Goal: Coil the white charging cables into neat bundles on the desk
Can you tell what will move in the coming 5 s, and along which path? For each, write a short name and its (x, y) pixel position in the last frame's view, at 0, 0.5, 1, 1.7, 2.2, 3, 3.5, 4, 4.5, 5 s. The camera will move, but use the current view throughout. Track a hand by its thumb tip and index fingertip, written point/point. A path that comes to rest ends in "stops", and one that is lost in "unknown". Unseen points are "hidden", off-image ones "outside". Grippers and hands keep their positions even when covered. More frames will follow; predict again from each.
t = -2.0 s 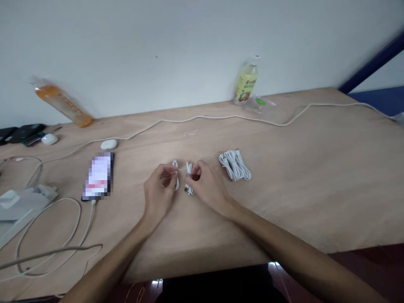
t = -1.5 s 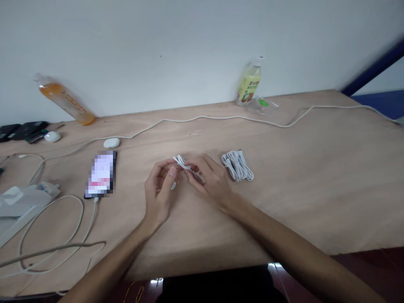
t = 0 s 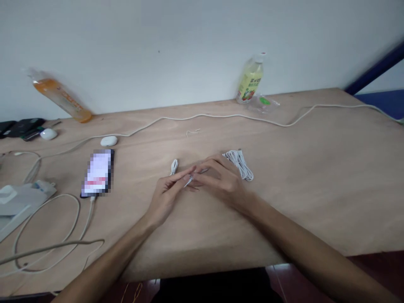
white charging cable: (192, 178) (193, 176) (190, 174) (189, 179) (188, 173) (189, 178) (190, 179) (190, 176) (195, 191) (178, 177)
thin white twist tie: hidden (193, 176) (193, 177) (192, 179) (194, 177) (190, 177) (193, 176) (195, 176) (194, 179) (200, 161)
left hand: (193, 176)/(198, 168) (198, 183)/(196, 165) (196, 181)/(197, 175) (195, 177)/(195, 174) (190, 180)/(191, 176) (195, 178)/(194, 181) (197, 179)/(198, 174) (196, 179)/(198, 170) (193, 179)/(208, 176) (179, 166)/(192, 178)
right hand: (197, 177)/(191, 181) (196, 177)/(189, 179) (197, 175)/(199, 181) (192, 181)/(194, 184) (192, 173)/(198, 185) (198, 175)/(194, 178) (196, 171)/(197, 179) (194, 170)/(198, 178) (193, 172)/(196, 179) (206, 162)/(206, 169)

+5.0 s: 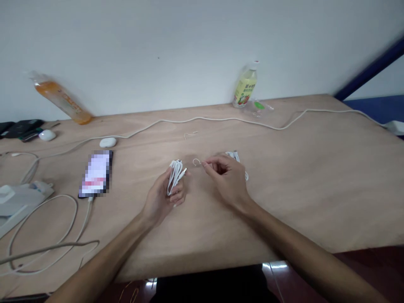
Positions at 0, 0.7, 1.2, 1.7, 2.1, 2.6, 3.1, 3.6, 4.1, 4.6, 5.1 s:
white charging cable: (175, 177) (177, 179) (179, 178) (182, 177) (185, 177) (190, 180) (189, 180) (187, 183) (187, 182) (188, 181) (191, 183)
thin white twist tie: (197, 162) (194, 166) (196, 166) hidden hidden hidden hidden (207, 163) hidden hidden hidden
left hand: (177, 166)/(189, 178) (181, 169)/(188, 180) (183, 170)/(189, 180) (182, 169)/(192, 173) (185, 171)/(192, 172) (194, 181)/(188, 175) (191, 177)/(190, 178) (189, 175)/(189, 183) (192, 176)/(186, 177) (190, 175)/(185, 175) (195, 178)/(193, 173)
right hand: (202, 162)/(202, 169) (202, 171)/(199, 177) (203, 169)/(200, 176) (204, 169)/(203, 173) (201, 171)/(199, 179) (196, 177)/(193, 179) (197, 172)/(195, 168) (192, 170)/(191, 184) (190, 176)/(186, 168) (192, 176)/(191, 167) (193, 175)/(190, 171)

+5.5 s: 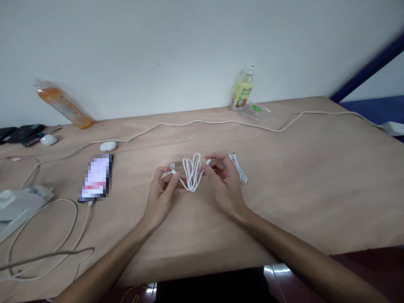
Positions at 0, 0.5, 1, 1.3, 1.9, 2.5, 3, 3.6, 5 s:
white charging cable: (191, 173) (186, 176) (189, 180) (189, 180) (187, 179) (186, 177) (183, 177) (185, 177) (187, 183)
left hand: (183, 172)/(175, 172) (177, 168)/(177, 175) (179, 172)/(179, 184) (174, 168)/(170, 188) (192, 185)/(164, 186) (192, 182)/(164, 186) (193, 181)/(164, 184) (187, 178)/(168, 182) (182, 173)/(172, 185)
right hand: (203, 166)/(204, 160) (198, 164)/(193, 170) (208, 157)/(201, 172) (208, 156)/(206, 173) (203, 160)/(200, 175) (205, 158)/(205, 169) (193, 167)/(193, 178) (195, 166)/(191, 177) (194, 171)/(190, 186)

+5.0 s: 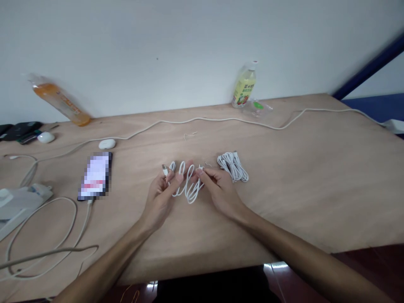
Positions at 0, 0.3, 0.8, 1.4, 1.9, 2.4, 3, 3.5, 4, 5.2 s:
white charging cable: (187, 182) (189, 183) (193, 187) (188, 185) (195, 187) (192, 185) (192, 187) (196, 187) (195, 189) (195, 191)
left hand: (182, 172)/(172, 184) (179, 170)/(179, 187) (192, 179)/(196, 192) (189, 175)/(193, 170) (192, 178)/(198, 173) (193, 177)/(196, 173) (192, 176)/(194, 176) (196, 179)/(192, 184) (195, 179)/(192, 186) (198, 181)/(194, 189)
right hand: (194, 169)/(191, 185) (195, 167)/(193, 185) (198, 168)/(199, 187) (192, 173)/(182, 183) (195, 170)/(193, 185) (194, 174)/(193, 186) (194, 176)/(191, 186) (196, 174)/(197, 187) (195, 175)/(200, 188) (193, 177)/(199, 190)

